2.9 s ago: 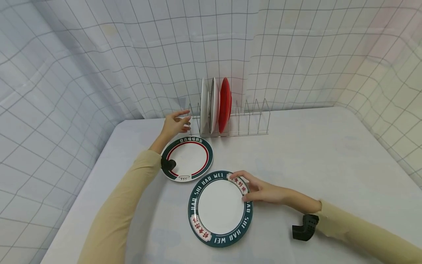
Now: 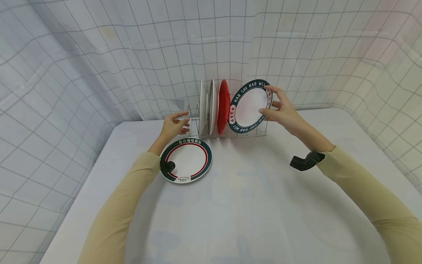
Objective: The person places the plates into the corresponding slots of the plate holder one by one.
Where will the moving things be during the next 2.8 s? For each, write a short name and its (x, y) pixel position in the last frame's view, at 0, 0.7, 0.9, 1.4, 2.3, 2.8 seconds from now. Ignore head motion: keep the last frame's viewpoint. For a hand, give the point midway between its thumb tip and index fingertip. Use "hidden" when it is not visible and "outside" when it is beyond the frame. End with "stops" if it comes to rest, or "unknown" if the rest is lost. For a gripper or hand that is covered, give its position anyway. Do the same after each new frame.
teal-rimmed plate with HAO SHI HAO WEI lettering: (251, 106) (244, 103) (243, 101) (237, 106) (233, 109) (233, 108)
right hand: (256, 99) (246, 96) (244, 94) (235, 97) (228, 100) (227, 102)

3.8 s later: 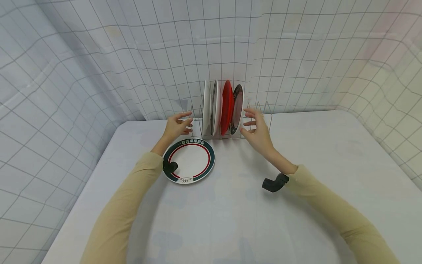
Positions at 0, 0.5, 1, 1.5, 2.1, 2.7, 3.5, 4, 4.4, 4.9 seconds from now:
teal-rimmed plate with red ring: (189, 161) (189, 161) (189, 161) (189, 161) (189, 161) (193, 163) (197, 164) (205, 165) (216, 167) (234, 163)
right hand: (236, 119) (225, 138) (211, 146) (205, 149) (201, 154) (202, 154) (205, 154) (213, 155) (224, 156) (243, 151)

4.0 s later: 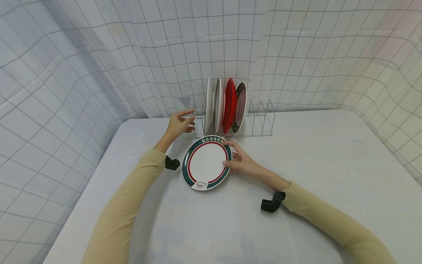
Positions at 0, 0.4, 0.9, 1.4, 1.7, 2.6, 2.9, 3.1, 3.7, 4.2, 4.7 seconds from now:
teal-rimmed plate with red ring: (207, 163) (218, 165) (236, 161) (259, 157) (271, 150) (279, 117) (276, 110) (273, 108) (264, 102) (256, 104) (252, 108)
right hand: (216, 153) (227, 154) (246, 149) (270, 145) (283, 138) (292, 107) (287, 101) (283, 98) (268, 92) (254, 93) (246, 96)

